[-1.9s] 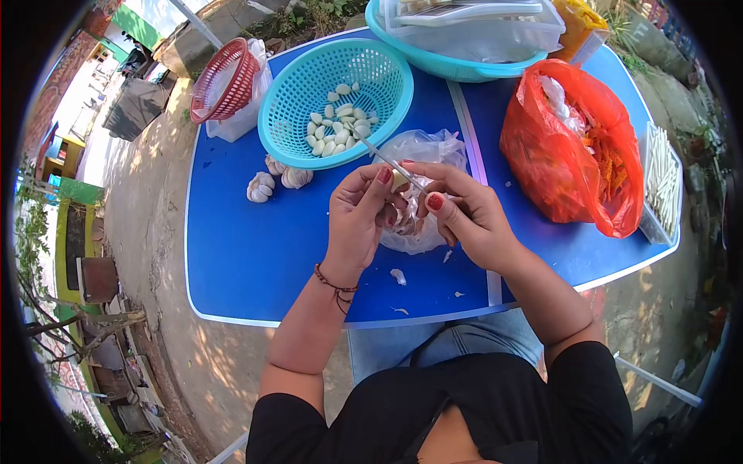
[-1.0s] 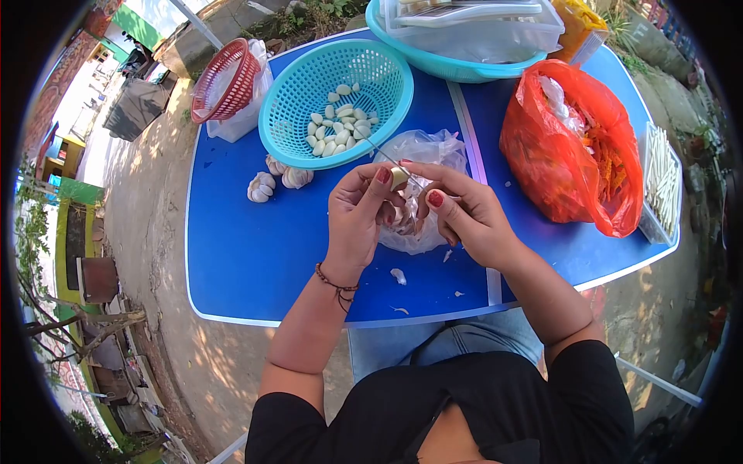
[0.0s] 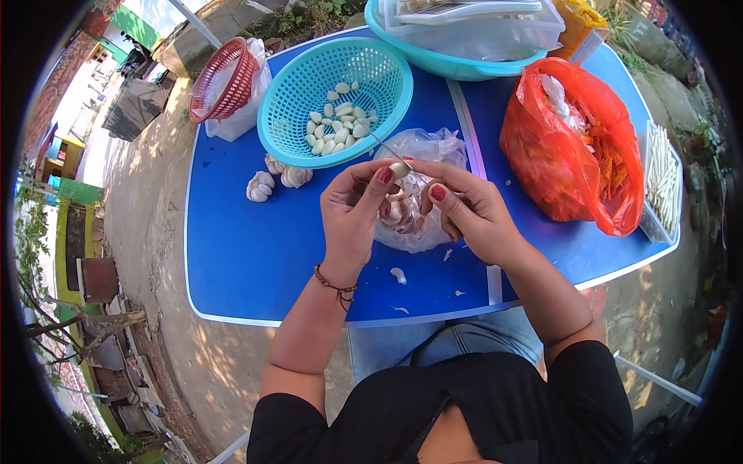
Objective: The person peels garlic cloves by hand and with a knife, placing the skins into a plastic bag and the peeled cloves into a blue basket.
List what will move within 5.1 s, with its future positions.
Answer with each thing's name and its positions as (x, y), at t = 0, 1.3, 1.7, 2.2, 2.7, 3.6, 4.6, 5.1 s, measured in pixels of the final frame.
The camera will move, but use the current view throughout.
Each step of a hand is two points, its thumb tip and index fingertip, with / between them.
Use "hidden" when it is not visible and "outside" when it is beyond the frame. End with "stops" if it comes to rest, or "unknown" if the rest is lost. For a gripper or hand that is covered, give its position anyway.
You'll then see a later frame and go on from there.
kitchen knife: (416, 173) (427, 166) (415, 174) (423, 167) (428, 167) (427, 165) (451, 164) (395, 188)
garlic clove: (399, 169) (399, 169) (397, 171) (398, 166) (400, 169) (391, 167) (431, 189) hidden
left hand: (383, 174)/(390, 164) (387, 180)/(388, 162) (392, 184)/(388, 164) (385, 179)/(386, 156) (381, 169)/(397, 154) (371, 164)/(390, 154) (400, 206)/(406, 161) (397, 197)/(390, 180)
right hand: (435, 192)/(412, 163) (441, 181)/(420, 164) (433, 191)/(414, 165) (440, 186)/(419, 158) (441, 182)/(420, 169) (440, 179)/(425, 170) (439, 200)/(433, 183) (430, 207)/(416, 174)

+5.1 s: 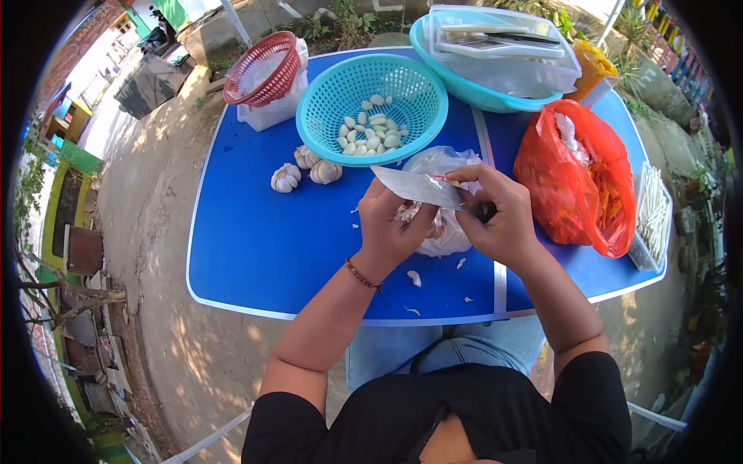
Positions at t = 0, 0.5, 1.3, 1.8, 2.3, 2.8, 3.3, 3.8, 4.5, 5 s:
kitchen knife: (434, 191) (370, 132) (465, 169) (447, 199) (436, 202) (439, 202) (434, 201) (465, 184) (439, 196) (440, 200)
left hand: (432, 201)/(430, 185) (349, 161)/(348, 142) (445, 195)/(453, 175) (430, 192)/(439, 172) (434, 202)/(435, 181) (439, 199)/(435, 179) (436, 204)/(433, 183) (428, 194)/(428, 175) (441, 206)/(444, 188) (437, 202)/(438, 181)
right hand: (462, 213)/(455, 181) (403, 150)/(394, 120) (486, 192)/(470, 175) (464, 218)/(459, 182) (458, 221)/(456, 190) (461, 221)/(459, 187) (458, 222)/(454, 193) (485, 204)/(461, 191) (462, 218)/(458, 194) (461, 219)/(457, 189)

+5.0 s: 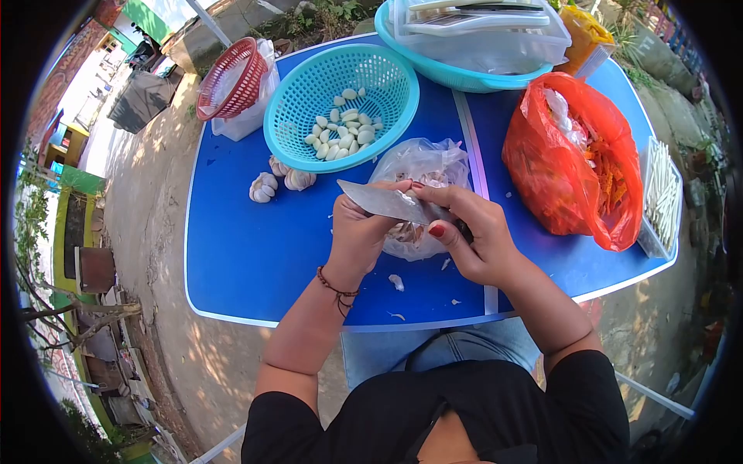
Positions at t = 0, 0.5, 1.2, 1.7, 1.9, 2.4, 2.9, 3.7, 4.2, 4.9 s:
kitchen knife: (404, 206) (415, 193) (453, 167) (409, 223) (406, 205) (426, 181) (406, 210) (410, 195) (431, 168) (413, 207)
garlic clove: (410, 194) (417, 203) (421, 210) (406, 198) (409, 194) (414, 193) (404, 188) (409, 195) (413, 201) (405, 188)
left hand: (405, 207)/(406, 182) (412, 205)/(412, 188) (415, 219)/(415, 185) (396, 205)/(391, 176) (403, 209)/(400, 180) (390, 196)/(396, 171) (392, 204)/(396, 167) (390, 198)/(405, 174) (404, 213)/(408, 182) (398, 204)/(397, 169)
right hand: (430, 225)/(423, 192) (436, 212)/(431, 191) (462, 191)/(456, 171) (430, 235)/(434, 189) (433, 224)/(427, 193) (444, 204)/(445, 177) (428, 229)/(425, 187) (437, 217)/(421, 187) (452, 195)/(447, 164) (435, 222)/(444, 189)

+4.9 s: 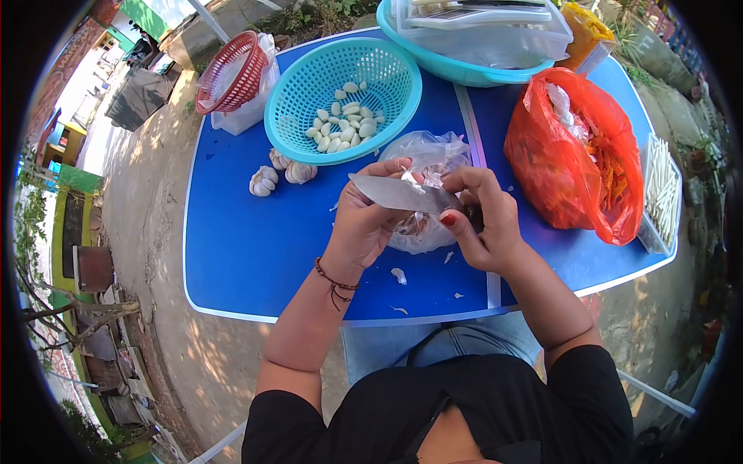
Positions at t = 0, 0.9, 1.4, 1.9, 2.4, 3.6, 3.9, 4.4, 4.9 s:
kitchen knife: (418, 198) (421, 187) (452, 153) (412, 198) (407, 196) (413, 201) (411, 189) (446, 156) (432, 175)
garlic clove: (410, 180) (408, 185) (419, 196) (413, 177) (412, 178) (416, 183) (420, 189) (425, 208) (416, 184)
left hand: (403, 196)/(401, 161) (403, 198)/(405, 168) (411, 210)/(417, 178) (405, 195)/(408, 161) (402, 194)/(403, 161) (409, 202)/(411, 172) (408, 204)/(415, 179) (415, 218)/(423, 194) (411, 199)/(410, 169)
right hand: (440, 214)/(449, 181) (447, 203)/(430, 177) (467, 175)/(457, 152) (435, 215)/(438, 177) (435, 216)/(430, 180) (436, 220)/(443, 172) (443, 208)/(435, 178) (457, 181)/(452, 157) (452, 197)/(458, 165)

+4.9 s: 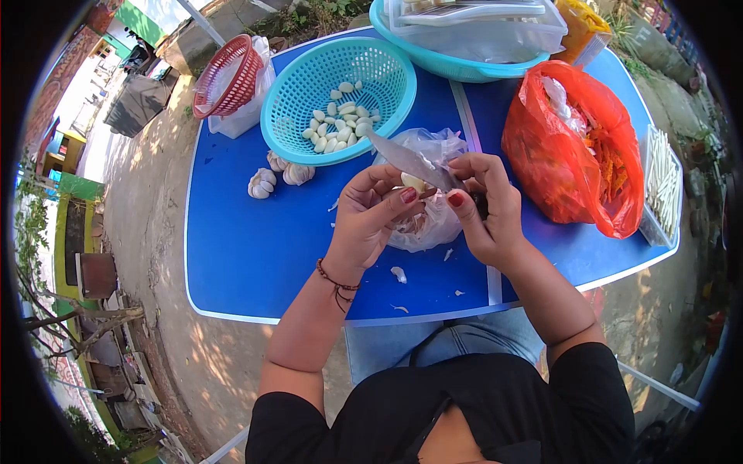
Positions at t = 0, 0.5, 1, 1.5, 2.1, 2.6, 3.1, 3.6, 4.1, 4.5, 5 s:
kitchen knife: (427, 172) (407, 205) (413, 183) (404, 195) (441, 155) (423, 184) (405, 192) (438, 159) (406, 204) (407, 189) (435, 164)
left hand: (407, 197)/(405, 167) (399, 194)/(398, 170) (411, 199)/(411, 173) (402, 196)/(394, 171) (412, 198)/(415, 177) (402, 192)/(398, 167) (400, 195)/(397, 178) (406, 193)/(405, 170) (383, 181)/(398, 165) (398, 192)/(404, 163) (397, 185)/(405, 157)
right hand: (448, 193)/(453, 161) (429, 222)/(427, 175) (438, 205)/(432, 173) (433, 214)/(422, 175) (458, 176)/(450, 151) (440, 204)/(448, 166) (433, 212)/(426, 177) (452, 182)/(451, 154) (430, 221)/(426, 175) (434, 209)/(428, 174) (448, 188)/(447, 155)

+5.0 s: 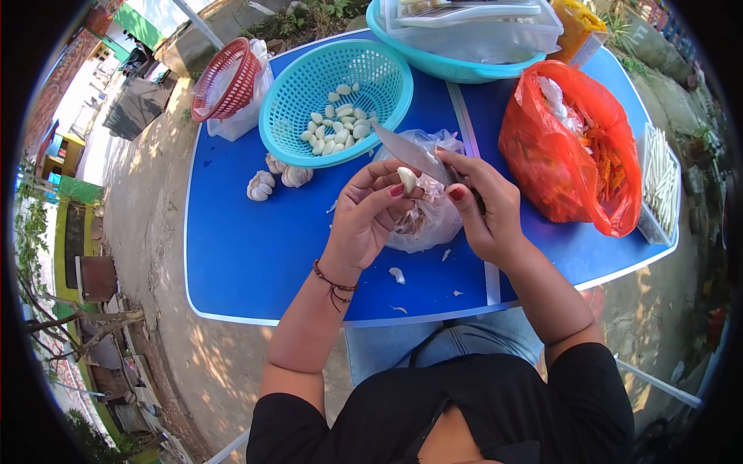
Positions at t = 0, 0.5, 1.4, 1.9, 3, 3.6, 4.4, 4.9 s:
kitchen knife: (431, 165) (402, 215) (400, 208) (401, 208) (420, 180) (405, 199) (400, 200) (419, 178)
left hand: (394, 187)/(401, 159) (384, 191)/(399, 166) (380, 187)/(399, 169) (380, 188)/(401, 172) (395, 192)/(398, 169) (394, 192)/(402, 174) (393, 194)/(394, 170) (395, 188)/(400, 163)
right hand: (444, 188)/(443, 156) (424, 231)/(423, 181) (425, 228)/(424, 184) (424, 226)/(422, 183) (437, 203)/(441, 173) (430, 219)/(425, 179) (433, 214)/(418, 179) (440, 201)/(431, 166)

